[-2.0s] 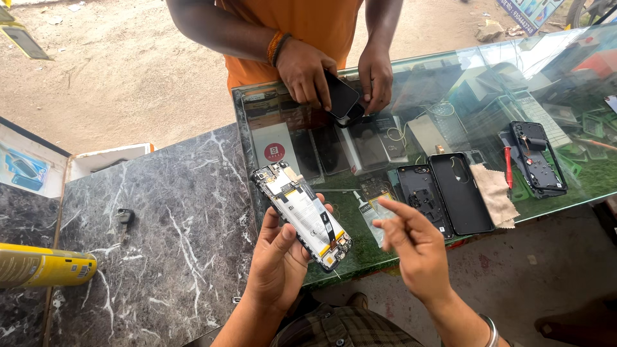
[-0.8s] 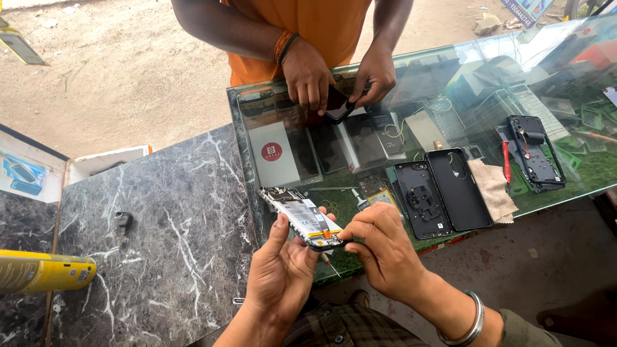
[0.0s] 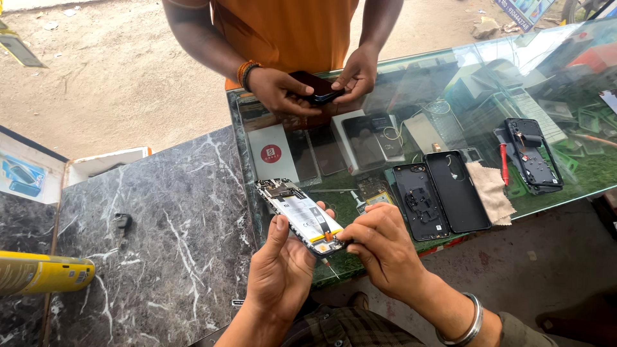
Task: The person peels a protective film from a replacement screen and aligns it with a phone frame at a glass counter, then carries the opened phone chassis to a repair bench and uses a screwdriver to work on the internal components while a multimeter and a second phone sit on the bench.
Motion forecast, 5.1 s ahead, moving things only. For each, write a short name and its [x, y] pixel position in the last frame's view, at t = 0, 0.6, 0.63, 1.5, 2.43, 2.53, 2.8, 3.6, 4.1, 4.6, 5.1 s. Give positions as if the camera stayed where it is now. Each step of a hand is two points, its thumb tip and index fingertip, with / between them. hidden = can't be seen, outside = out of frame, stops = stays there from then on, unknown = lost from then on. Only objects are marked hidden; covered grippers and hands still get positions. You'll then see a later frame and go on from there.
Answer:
opened phone chassis: [301, 217] [311, 230] [312, 232] [322, 241] [322, 240] [318, 240] [317, 236] [315, 232] [318, 223] [315, 225] [312, 221]
left hand: [280, 216]/[302, 203] [300, 249]/[298, 204] [302, 251]/[299, 205] [316, 261]/[310, 214] [318, 252]/[313, 226] [318, 250]/[313, 225] [318, 249]/[312, 220] [293, 234]/[303, 209] [295, 223]/[305, 203] [293, 226]/[309, 201] [288, 221]/[305, 198]
right hand: [347, 246]/[343, 235] [361, 254]/[364, 228] [357, 257]/[359, 227] [331, 264]/[320, 214] [331, 235]/[312, 212] [327, 242]/[312, 212] [329, 247]/[313, 210] [320, 230]/[309, 202] [333, 209]/[311, 196] [341, 202]/[327, 179] [324, 225]/[315, 192]

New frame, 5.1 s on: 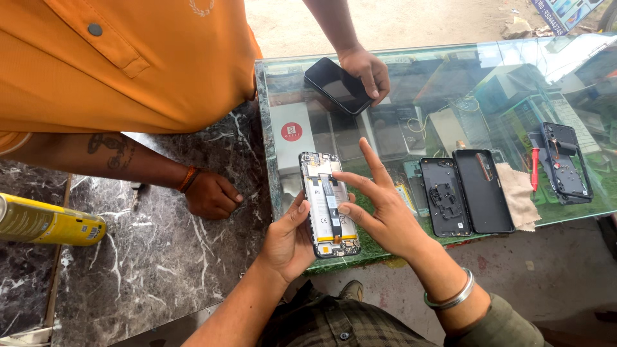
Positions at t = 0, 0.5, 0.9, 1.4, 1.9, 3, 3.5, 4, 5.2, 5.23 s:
opened phone chassis: [329, 204] [332, 205] [334, 208] [336, 211] [341, 218] [341, 221] [330, 215] [308, 204] [247, 259] [235, 274]
left hand: [305, 201]/[324, 180] [310, 202]/[324, 184] [311, 203]/[332, 181] [316, 209]/[332, 187] [323, 215]/[337, 190] [323, 218]/[329, 199] [312, 217]/[320, 192] [286, 213]/[301, 175] [227, 288]/[232, 228] [214, 307]/[218, 243]
right hand: [341, 209]/[335, 175] [346, 202]/[336, 178] [368, 172]/[363, 172] [344, 187]/[343, 184] [350, 193]/[349, 190] [357, 200]/[347, 188] [352, 192]/[340, 181] [352, 206]/[352, 211] [373, 159]/[374, 152] [373, 156]/[374, 150]

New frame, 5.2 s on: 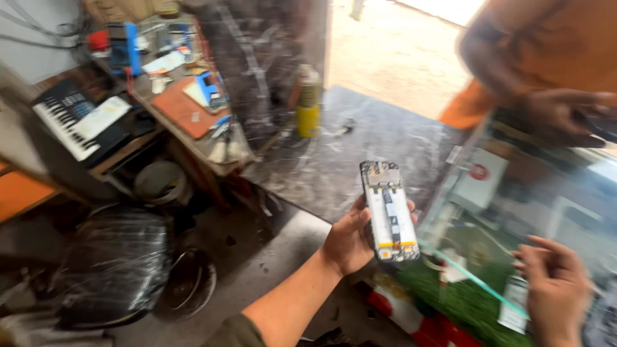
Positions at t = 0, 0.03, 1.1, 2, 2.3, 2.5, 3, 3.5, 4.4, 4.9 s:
opened phone chassis: [389, 211] [374, 212] [146, 162] [168, 99] [174, 110] [178, 112] [201, 114] stops
blue phone back cover: [211, 92] [211, 92] [211, 92] [211, 92] [211, 92] [211, 92] [211, 92] [212, 82] [178, 73] [166, 85]
left hand: [368, 213]/[393, 186] [351, 215]/[377, 187] [114, 167]/[151, 146] [143, 92]/[182, 94] [147, 100]/[193, 106] [154, 106]/[197, 110] [184, 107]/[218, 107] stops
right hand: [529, 249]/[534, 246] [532, 246]/[537, 243] [213, 181]/[208, 175] [204, 194]/[200, 190] [206, 195]/[206, 189] [213, 191]/[210, 184] [228, 167]/[231, 171] [251, 116]/[263, 104] [232, 115]/[235, 113] [241, 134]/[242, 134]

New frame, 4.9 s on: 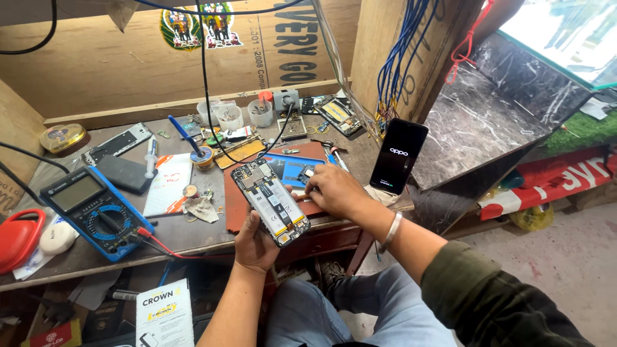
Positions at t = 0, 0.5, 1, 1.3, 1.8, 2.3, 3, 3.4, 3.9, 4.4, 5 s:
opened phone chassis: [271, 202] [257, 206] [268, 220] [277, 229] [276, 178] [279, 178] [280, 180] [280, 178] [277, 175] [271, 182] [259, 198]
blue phone back cover: [292, 171] [298, 183] [311, 182] stops
small black speaker cover: hidden hidden [327, 177] [327, 169] [323, 172] [339, 183] [292, 219] [289, 217] [287, 217] [283, 225] [278, 238]
left hand: [254, 210]/[274, 180] [238, 217]/[256, 183] [243, 232]/[268, 199] [251, 241]/[280, 207] [253, 182]/[283, 163] [254, 181]/[283, 162] [258, 184]/[285, 165] [258, 183]/[286, 164] [280, 206]/[292, 165] [276, 217]/[287, 169] [268, 234]/[276, 181]
right hand: [310, 194]/[309, 194] [323, 189]/[323, 180] [325, 183]/[322, 176] [332, 165]/[330, 163] [329, 169]/[325, 167] [336, 186]/[336, 179] [307, 216]/[303, 210] [302, 214]/[301, 207] [298, 212]/[307, 205] [296, 219]/[306, 209] [291, 231]/[295, 217]

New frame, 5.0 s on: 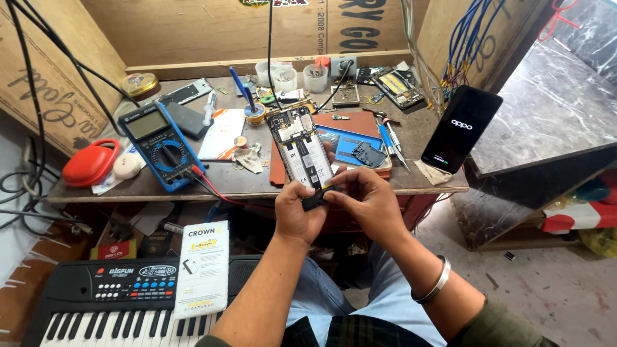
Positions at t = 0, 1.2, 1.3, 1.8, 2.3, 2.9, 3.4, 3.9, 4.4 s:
opened phone chassis: [302, 157] [307, 153] [312, 153] [310, 164] [313, 153] [318, 147] [322, 147] [309, 165] [297, 161]
small black speaker cover: [314, 200] [321, 201] [329, 199] [335, 199] [333, 190] [337, 191] [341, 190] [329, 203] [313, 193]
left hand: [305, 192]/[321, 145] [315, 197]/[323, 141] [321, 197]/[327, 140] [326, 185]/[318, 147] [325, 186]/[325, 138] [331, 189]/[326, 131] [335, 192]/[332, 131] [321, 201]/[317, 147] [294, 171]/[304, 142]
right hand: [328, 196]/[334, 183] [335, 195]/[351, 186] [344, 194]/[354, 187] [349, 196]/[353, 195] [350, 185]/[352, 181] [354, 183]/[359, 177] [356, 183]/[366, 177] [352, 195]/[357, 180] [400, 140]/[395, 133]

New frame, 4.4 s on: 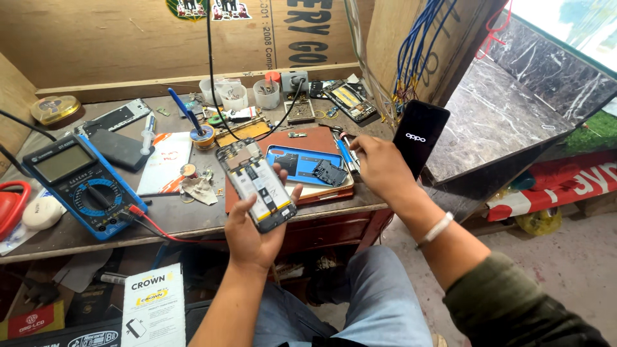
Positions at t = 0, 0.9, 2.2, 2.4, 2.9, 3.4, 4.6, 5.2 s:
opened phone chassis: [256, 185] [255, 183] [262, 184] [260, 184] [267, 189] [277, 191] [282, 194] [289, 199]
small black speaker cover: [277, 218] [271, 216] [275, 219] [274, 220] [279, 224] [288, 227] [290, 233] [295, 240]
black motherboard cover: [329, 173] [329, 173] [334, 154] [326, 158] [325, 158] [282, 152] [267, 155] [275, 159]
precision screwdriver: [351, 151] [337, 131] [335, 147] [334, 145] [346, 154] [311, 131] [290, 132] [292, 136]
left hand: [254, 198]/[262, 163] [239, 193]/[258, 158] [245, 193]/[268, 161] [242, 189]/[266, 161] [235, 184]/[272, 164] [242, 188]/[284, 167] [251, 186]/[295, 171] [274, 192]/[302, 177]
right hand: [359, 152]/[353, 145] [347, 146]/[337, 137] [333, 139]/[329, 147] [325, 157]/[325, 154] [332, 164]/[327, 157] [299, 151]/[301, 147] [279, 156]/[289, 147] [279, 163]/[302, 148]

